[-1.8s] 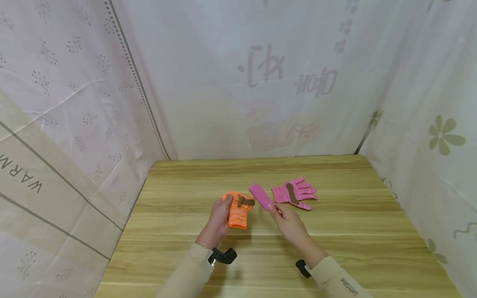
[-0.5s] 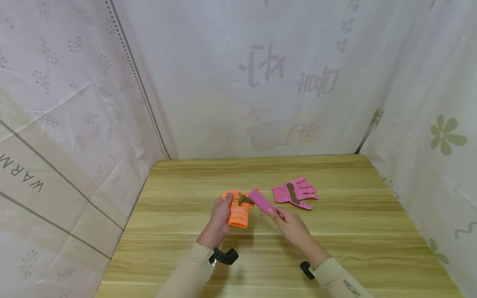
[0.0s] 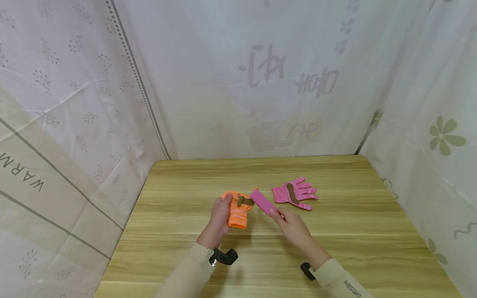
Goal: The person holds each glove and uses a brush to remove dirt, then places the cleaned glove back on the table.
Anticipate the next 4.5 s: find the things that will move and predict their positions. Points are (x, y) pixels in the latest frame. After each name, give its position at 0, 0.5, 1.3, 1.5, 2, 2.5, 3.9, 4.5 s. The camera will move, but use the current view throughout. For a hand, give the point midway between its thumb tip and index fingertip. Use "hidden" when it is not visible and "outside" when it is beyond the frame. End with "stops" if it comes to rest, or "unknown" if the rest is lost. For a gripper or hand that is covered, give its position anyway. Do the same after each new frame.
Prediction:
pink brush: (265, 204) (262, 197) (255, 195) (254, 196) (253, 198) (260, 203) (258, 204) (262, 202)
right hand: (278, 210) (277, 208) (268, 204) (267, 205) (267, 202) (273, 212) (271, 212) (274, 209)

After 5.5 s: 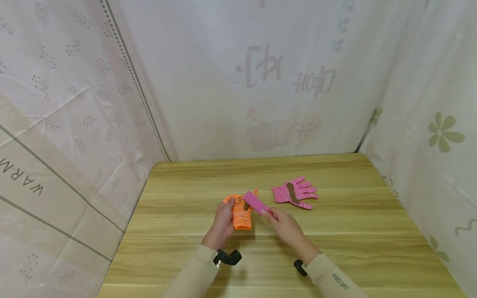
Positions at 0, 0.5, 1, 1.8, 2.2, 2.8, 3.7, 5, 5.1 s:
right hand: (271, 213) (278, 210) (270, 207) (277, 209) (276, 206) (267, 211) (271, 207) (280, 209) (278, 208)

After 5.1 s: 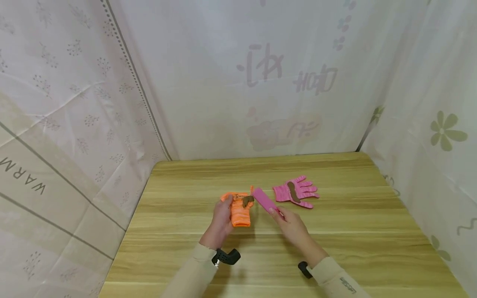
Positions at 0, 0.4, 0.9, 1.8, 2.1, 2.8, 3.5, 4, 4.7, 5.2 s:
pink brush: (266, 202) (255, 200) (256, 201) (264, 202) (266, 202) (257, 203) (263, 203) (268, 201) (255, 200) (259, 201)
right hand: (279, 207) (269, 204) (270, 208) (278, 209) (280, 207) (269, 211) (278, 210) (283, 207) (269, 208) (272, 207)

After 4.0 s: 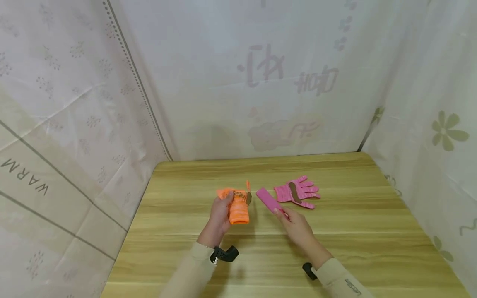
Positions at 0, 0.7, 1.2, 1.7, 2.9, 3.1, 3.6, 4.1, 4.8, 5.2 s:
pink brush: (270, 202) (257, 201) (260, 202) (269, 200) (267, 200) (268, 200) (270, 200) (271, 196) (269, 201) (269, 203)
brown lump of dirt: (249, 198) hidden hidden (257, 199) (259, 205) stops
left hand: (242, 191) (249, 194) (248, 195) (245, 195) (250, 196) stops
right hand: (284, 207) (270, 209) (274, 208) (283, 206) (282, 205) (281, 207) (285, 206) (283, 205) (282, 208) (285, 209)

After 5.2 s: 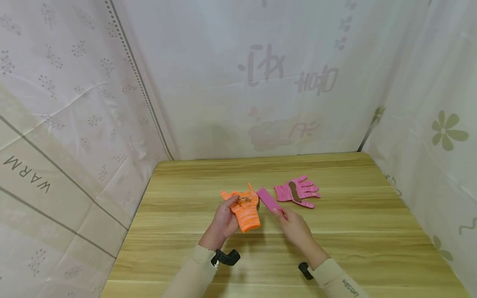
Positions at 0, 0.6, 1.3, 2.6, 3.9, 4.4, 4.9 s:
brown lump of dirt: (258, 204) (258, 204) (258, 204) (258, 204) (254, 195) hidden hidden

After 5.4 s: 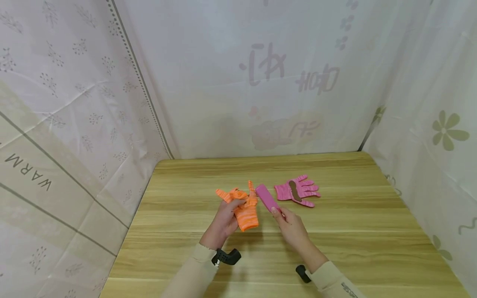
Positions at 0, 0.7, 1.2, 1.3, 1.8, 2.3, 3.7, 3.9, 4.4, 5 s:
orange knit glove: (244, 206) (243, 207) (244, 207) (246, 207) (254, 213) (260, 217) (262, 218) (260, 214) stops
pink brush: (268, 200) (273, 198) (271, 195) (269, 195) (266, 194) (256, 200) (260, 196) (263, 194) (269, 191) (274, 192)
left hand: (252, 195) (248, 193) (248, 191) (248, 191) (253, 200) (264, 200) (271, 213) (268, 212) (266, 210) (256, 205)
right hand: (281, 212) (285, 207) (282, 206) (280, 206) (274, 210) (265, 213) (268, 212) (271, 210) (277, 210) (281, 211)

